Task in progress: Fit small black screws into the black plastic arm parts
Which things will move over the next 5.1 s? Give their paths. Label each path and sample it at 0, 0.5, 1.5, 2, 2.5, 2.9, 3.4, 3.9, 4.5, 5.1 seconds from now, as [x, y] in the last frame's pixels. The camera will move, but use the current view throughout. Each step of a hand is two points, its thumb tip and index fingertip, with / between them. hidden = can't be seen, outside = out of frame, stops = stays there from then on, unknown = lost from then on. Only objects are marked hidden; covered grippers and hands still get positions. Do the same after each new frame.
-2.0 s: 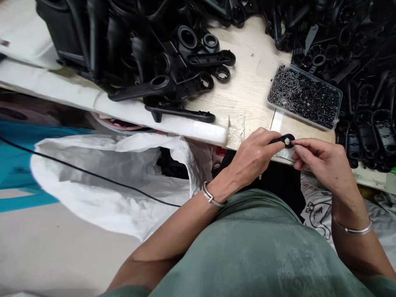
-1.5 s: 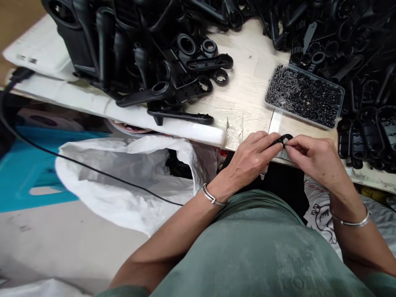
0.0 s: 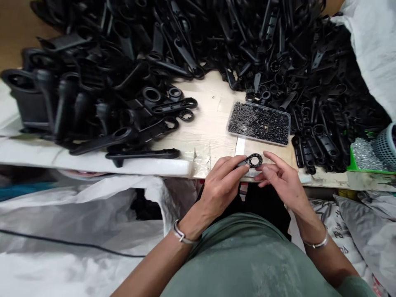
black plastic arm with ring end: [249, 162] [296, 157] hidden hidden hidden hidden hidden hidden hidden hidden
black plastic arm with ring end: hidden hidden hidden hidden [188, 152] [188, 152] [198, 150] [215, 153] [239, 157] [239, 157]
bunch of black plastic arms: [93, 109] [93, 109] [112, 102] [132, 110] [150, 113] [150, 114] [140, 113] stops
left hand: [240, 172]/[250, 170] [250, 177]/[255, 167] [129, 92]/[86, 55] [141, 102]/[126, 72] [177, 121]/[180, 98] [175, 108]/[167, 75] [193, 149]/[199, 158] [251, 160]/[254, 163] [241, 125]/[246, 136] [257, 132]/[259, 136]
right hand: [260, 169]/[258, 155] [301, 141]/[296, 134] unknown

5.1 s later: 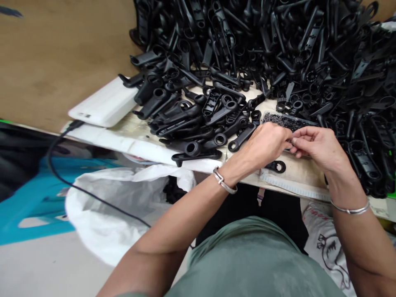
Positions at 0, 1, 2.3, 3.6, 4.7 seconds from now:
small black screw: [291, 139] [302, 170] [286, 177] [290, 173] [281, 170]
left hand: [286, 141]/[288, 145] [293, 174]/[290, 168] [281, 180]/[286, 180] [276, 170]/[279, 167] [272, 172]/[276, 170]
right hand: [286, 141]/[291, 139] [302, 175]/[302, 168] [287, 181]/[282, 181] [294, 176]/[288, 179] [281, 175]/[281, 176]

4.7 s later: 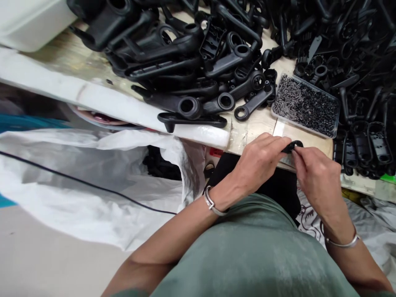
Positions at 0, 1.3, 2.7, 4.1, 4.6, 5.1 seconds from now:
black plastic arm with ring end: [289, 147] [287, 146] [287, 148] outside hidden hidden
black plastic arm with ring end: [254, 102] [254, 102] [254, 102] [257, 101] [256, 100] [290, 131]
left hand: [285, 149]/[291, 147] [280, 150]/[290, 153] [284, 150]/[287, 151] [257, 116]/[257, 111] [249, 113]/[248, 114] [282, 140]/[285, 135]
right hand: [295, 153]/[291, 154] [299, 149]/[295, 154] [296, 147]/[300, 150] outside unknown

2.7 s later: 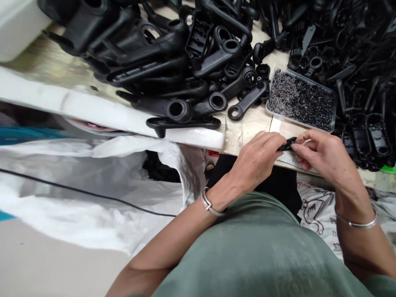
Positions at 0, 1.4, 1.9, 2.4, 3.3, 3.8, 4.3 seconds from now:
black plastic arm with ring end: [285, 145] outside hidden hidden hidden hidden hidden
black plastic arm with ring end: [247, 101] [253, 99] [252, 97] [289, 128] [268, 138] [274, 136] [274, 134]
left hand: [281, 148]/[284, 149] [252, 115]/[252, 109] [243, 112]/[242, 113] [278, 138]/[281, 133] [247, 139]/[257, 137] [258, 129]/[265, 138] [261, 132]/[265, 137]
right hand: [294, 145]/[298, 147] outside unknown

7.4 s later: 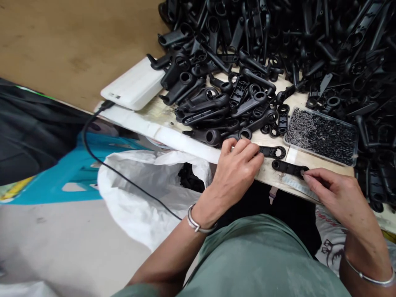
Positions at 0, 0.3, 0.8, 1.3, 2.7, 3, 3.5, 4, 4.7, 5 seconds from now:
black plastic arm with peg: [267, 152] [272, 151] [278, 148] [271, 152] stops
small black screw: hidden hidden hidden hidden hidden hidden hidden hidden [321, 141] [332, 144]
left hand: [257, 153]/[260, 160] [262, 153]/[269, 157] [274, 136]/[272, 152] [282, 123]/[282, 139] [307, 134]/[304, 146] [302, 132]/[306, 140] [307, 129]/[303, 141] [306, 132]/[309, 139] [310, 134]/[312, 139] [319, 139]/[321, 139]
right hand: [307, 178]/[302, 179] [329, 155]/[323, 154] [319, 146]/[315, 147] [324, 146]/[319, 146] [332, 153]/[332, 150] [334, 153]/[335, 149] [330, 155]/[334, 150] [331, 149]/[333, 145] [326, 140]/[325, 138] [332, 147]/[334, 142]

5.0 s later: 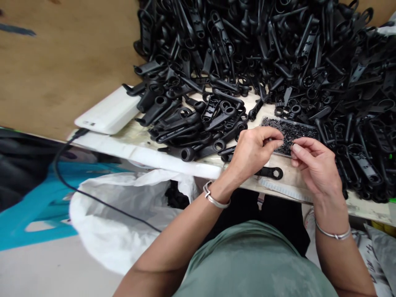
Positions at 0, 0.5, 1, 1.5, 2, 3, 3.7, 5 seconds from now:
black plastic arm with ring end: [267, 172] [267, 172] [267, 172] [267, 172] [267, 172] [267, 173] [275, 177] [273, 176]
small black screw: [292, 144] [297, 159] [298, 169] [296, 173] [295, 173] [289, 175] [284, 178] hidden
left hand: [281, 141]/[283, 141] [297, 164]/[290, 156] [302, 177]/[297, 171] [300, 180]/[295, 172] [302, 181]/[295, 173] [263, 174]/[264, 175] [272, 183]/[272, 183] [265, 181]/[273, 183]
right hand: [291, 147]/[294, 143] [299, 162]/[300, 159] [300, 173]/[305, 167] [295, 177]/[301, 172] [297, 177]/[297, 174] [291, 177]/[289, 179] [288, 182]/[282, 180] [289, 180]/[286, 184]

